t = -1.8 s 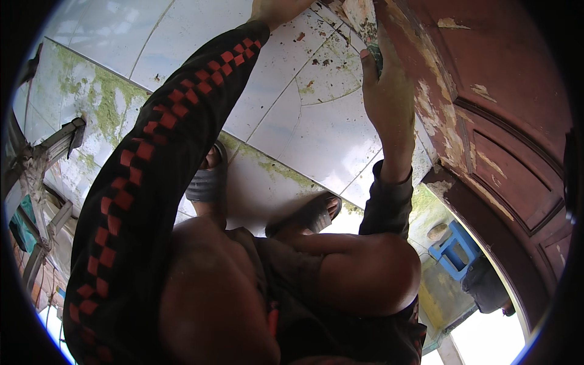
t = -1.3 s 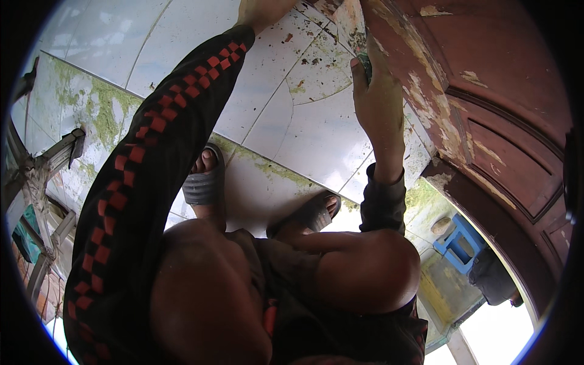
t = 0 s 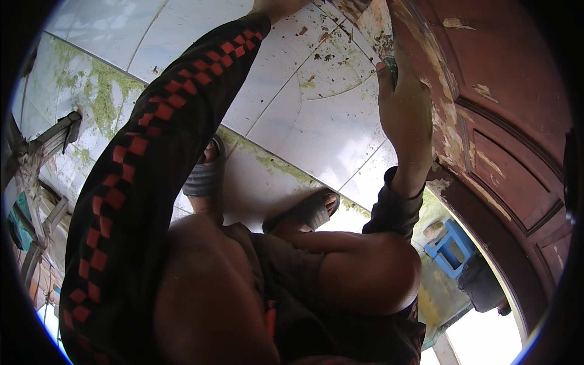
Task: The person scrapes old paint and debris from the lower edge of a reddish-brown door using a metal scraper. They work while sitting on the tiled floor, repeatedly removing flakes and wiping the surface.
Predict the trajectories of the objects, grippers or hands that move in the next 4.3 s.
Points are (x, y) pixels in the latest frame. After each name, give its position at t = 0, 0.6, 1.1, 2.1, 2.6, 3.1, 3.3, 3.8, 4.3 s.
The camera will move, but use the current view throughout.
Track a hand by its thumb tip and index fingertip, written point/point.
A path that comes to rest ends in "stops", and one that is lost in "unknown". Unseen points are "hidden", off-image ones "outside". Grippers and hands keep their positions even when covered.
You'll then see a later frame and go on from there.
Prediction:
green-handled metal scraper: (386, 51) (400, 65) (341, 56) (441, 41) (448, 25) (448, 22) (448, 4) outside outside
right hand: (387, 68)/(398, 42) (412, 86)/(420, 60) (358, 71)/(376, 45) (412, 31)/(432, 23) (417, 4)/outside outside outside outside outside

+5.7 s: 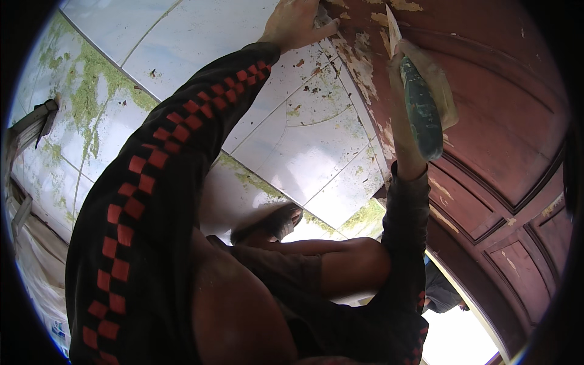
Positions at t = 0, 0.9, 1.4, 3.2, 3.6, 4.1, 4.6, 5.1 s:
green-handled metal scraper: (408, 71) (404, 66) (374, 58) (356, 65) (343, 56) (341, 58) (359, 62) (387, 67)
left hand: (335, 21)/outside (337, 21)/outside (336, 22)/outside (322, 16)/outside (319, 12)/outside stops
right hand: (398, 61)/(407, 48) (395, 56)/(404, 42) (368, 60)/(367, 37) (352, 68)/(347, 48) (337, 66)/(335, 44) (340, 56)/(339, 43) (345, 62)/(346, 40) (368, 55)/(373, 49)

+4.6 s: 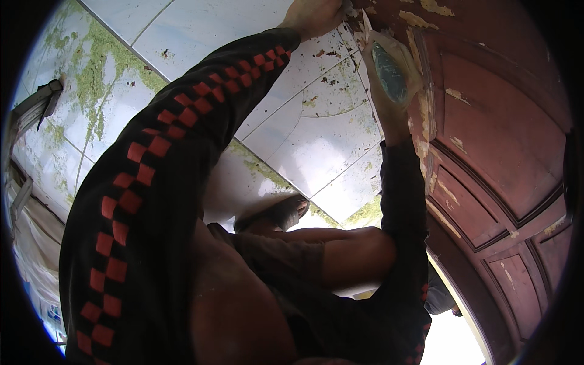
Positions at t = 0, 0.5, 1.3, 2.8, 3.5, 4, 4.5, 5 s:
green-handled metal scraper: (381, 55) (410, 63) (403, 60) (397, 36) (379, 31) (402, 37) (384, 36) (391, 36)
right hand: (367, 54)/(370, 31) (391, 49)/(397, 43) (387, 51)/(392, 40) (379, 33)/(387, 23) (372, 31)/(373, 13) (379, 30)/(383, 8) (369, 37)/(367, 8) (376, 26)/(377, 9)

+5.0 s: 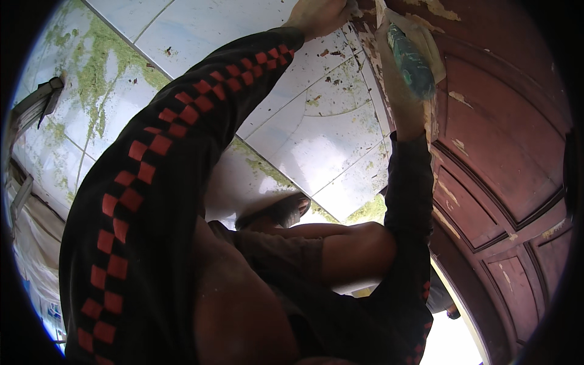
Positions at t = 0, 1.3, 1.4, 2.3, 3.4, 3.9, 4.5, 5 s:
green-handled metal scraper: (398, 42) (355, 133) (345, 158) (276, 257) (281, 209) (276, 197) (276, 208) (277, 207)
left hand: outside (367, 24)/outside (365, 21)/outside (336, 103)/(358, 83) (277, 187)/(285, 186) (271, 174)/(280, 170) (271, 185)/(279, 182) (273, 187)/(281, 182)
right hand: (383, 31)/(384, 14) (351, 133)/(351, 121) (346, 157)/(346, 147) (277, 259)/(285, 249) (193, 315)/(204, 319) (192, 309)/(202, 313) (197, 314)/(206, 322) (190, 299)/(192, 302)

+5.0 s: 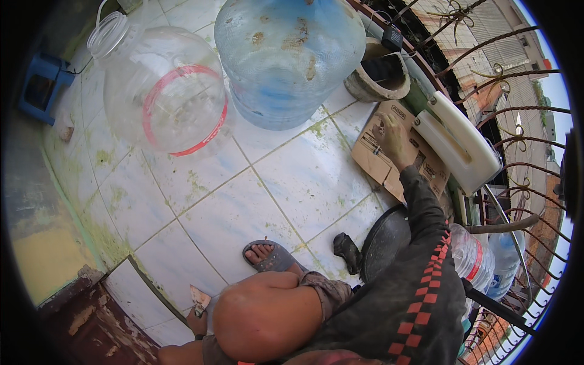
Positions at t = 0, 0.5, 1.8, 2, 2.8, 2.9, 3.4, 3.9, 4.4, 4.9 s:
green-handled metal scraper: (199, 307) (198, 307) (170, 356) (149, 360) outside outside (138, 359) (139, 353) stops
left hand: (204, 309)/(198, 309) (203, 310)/(198, 309) (166, 344)/(172, 340) (146, 349)/(147, 343) (127, 364)/(131, 357) (125, 363)/(128, 355) (134, 355)/(134, 348) (133, 350)/(136, 343) (137, 351)/(140, 345) (143, 353)/(142, 348)
right hand: (375, 127)/(377, 115) (389, 94)/(392, 91) (151, 320)/(137, 304) (153, 350)/(139, 330) outside/(141, 360) outside/(139, 358) (146, 355)/(149, 348) (149, 354)/(154, 347) (152, 356)/(149, 345) (150, 351)/(151, 341)

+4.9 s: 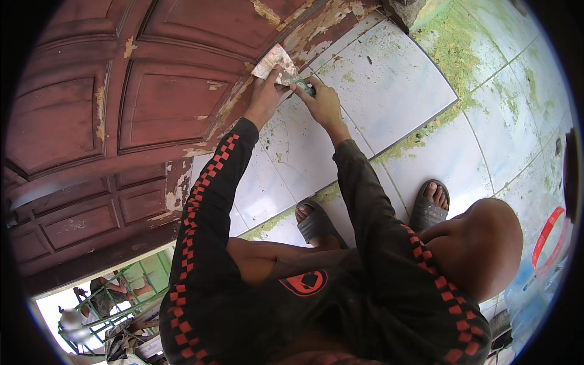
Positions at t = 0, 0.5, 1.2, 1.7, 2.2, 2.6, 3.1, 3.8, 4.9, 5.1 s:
green-handled metal scraper: (290, 77) (308, 83) (308, 68) (306, 64) (309, 65) (316, 60) (330, 47) (338, 45) (302, 85) (302, 84)
left hand: (277, 71)/(281, 66) (292, 77)/(291, 63) (282, 82)/(283, 57) stops
right hand: (291, 88)/(303, 87) (299, 86)/(300, 94) (307, 64)/(315, 50) (307, 58)/(306, 45) (313, 57)/(307, 46) (318, 53)/(314, 43) (331, 39)/(329, 29) (337, 38)/(335, 30) (303, 73)/(297, 76) (304, 72)/(297, 75)

